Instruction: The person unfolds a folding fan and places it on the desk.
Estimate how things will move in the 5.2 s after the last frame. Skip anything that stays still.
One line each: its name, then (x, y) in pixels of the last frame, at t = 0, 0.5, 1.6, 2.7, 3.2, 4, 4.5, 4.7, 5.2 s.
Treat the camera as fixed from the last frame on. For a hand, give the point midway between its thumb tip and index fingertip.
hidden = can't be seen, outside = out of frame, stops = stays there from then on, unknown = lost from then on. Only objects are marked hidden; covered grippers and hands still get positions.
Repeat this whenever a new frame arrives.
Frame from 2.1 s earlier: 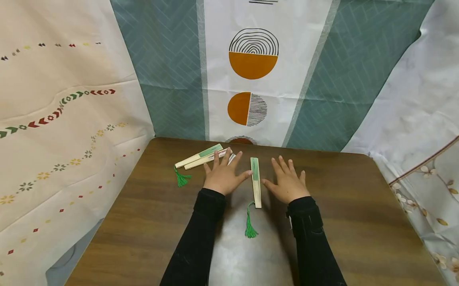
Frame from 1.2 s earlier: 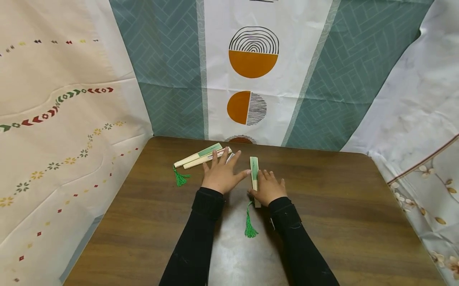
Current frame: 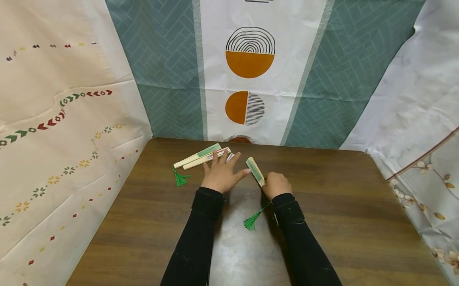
green folding fan with tassel: (260, 178) (260, 171) (255, 179) (255, 170) (255, 165) (256, 158) (257, 153) (257, 152) (256, 147)
left hand: (243, 161) (240, 159) (254, 166) (247, 160) (244, 157) (237, 150) (233, 148) (231, 148) (226, 148)
right hand: (263, 185) (261, 178) (255, 168) (261, 163) (265, 160) (271, 157) (276, 155) stops

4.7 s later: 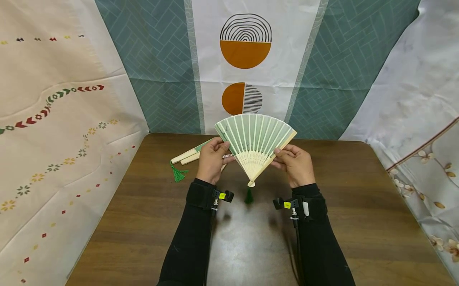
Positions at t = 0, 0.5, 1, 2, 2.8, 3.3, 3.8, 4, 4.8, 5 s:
green folding fan with tassel: (254, 146) (253, 141) (253, 136) (254, 127) (256, 119) (256, 115) (258, 117) (272, 127) (336, 161) (345, 165)
left hand: (228, 143) (222, 142) (219, 140) (214, 138) (213, 137) (212, 137) (215, 140) (230, 142) (293, 154) (298, 154)
right hand: (274, 149) (276, 147) (280, 145) (286, 142) (290, 140) (293, 140) (295, 142) (307, 150) (367, 188) (373, 192)

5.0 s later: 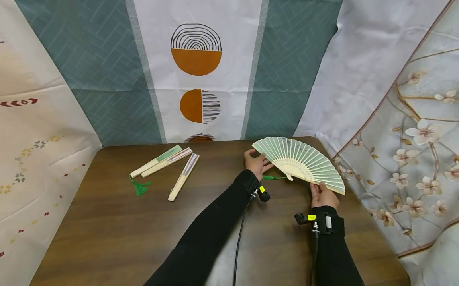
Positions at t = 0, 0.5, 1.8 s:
right hand: (321, 180) (327, 181) (332, 192)

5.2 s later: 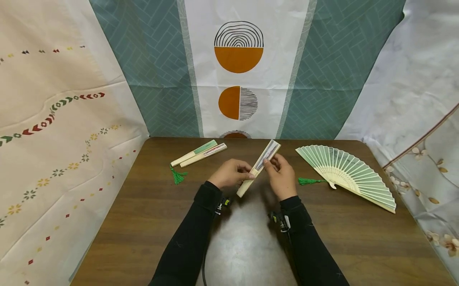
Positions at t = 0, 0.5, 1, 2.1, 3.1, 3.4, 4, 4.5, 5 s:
white floral folding fan: (257, 168) (258, 171) (259, 171) (262, 161) (260, 152) (259, 150) (257, 145) (257, 142) (257, 140)
left hand: (252, 176) (257, 173) (257, 173) (253, 165) (244, 155) (242, 153) (238, 150) (236, 149) (234, 147)
right hand: (264, 156) (262, 159) (261, 160) (270, 158) (278, 156) (279, 155) (281, 153) (283, 153) (285, 152)

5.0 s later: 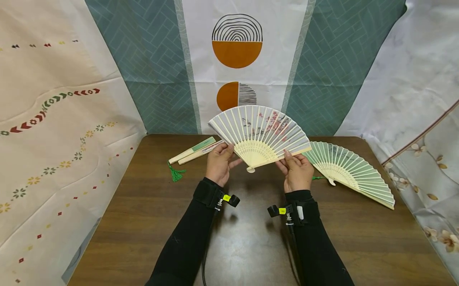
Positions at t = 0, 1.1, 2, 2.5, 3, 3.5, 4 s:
white floral folding fan: (256, 137) (256, 130) (258, 126) (258, 126) (275, 157) (291, 189) (300, 189)
left hand: (232, 145) (228, 144) (226, 144) (227, 145) (245, 164) (258, 186) (265, 184)
right hand: (285, 149) (290, 154) (293, 153) (294, 153) (311, 186) (330, 222) (338, 226)

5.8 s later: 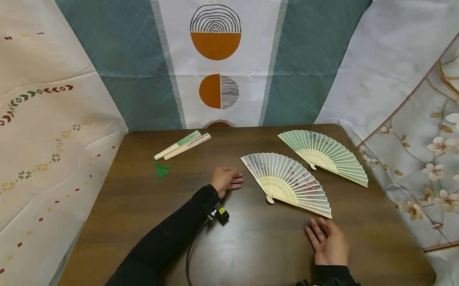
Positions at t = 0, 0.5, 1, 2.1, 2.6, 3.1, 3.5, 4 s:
white floral folding fan: (187, 146) (189, 148) (189, 147) (195, 160) (221, 159) (236, 161) (234, 159) (236, 156)
left hand: (237, 172) (197, 146) (192, 148) (194, 164) (219, 162) (236, 161) (234, 157) (234, 155)
right hand: (322, 216) (272, 173) (234, 163) (232, 167) (233, 161) (237, 151) stops

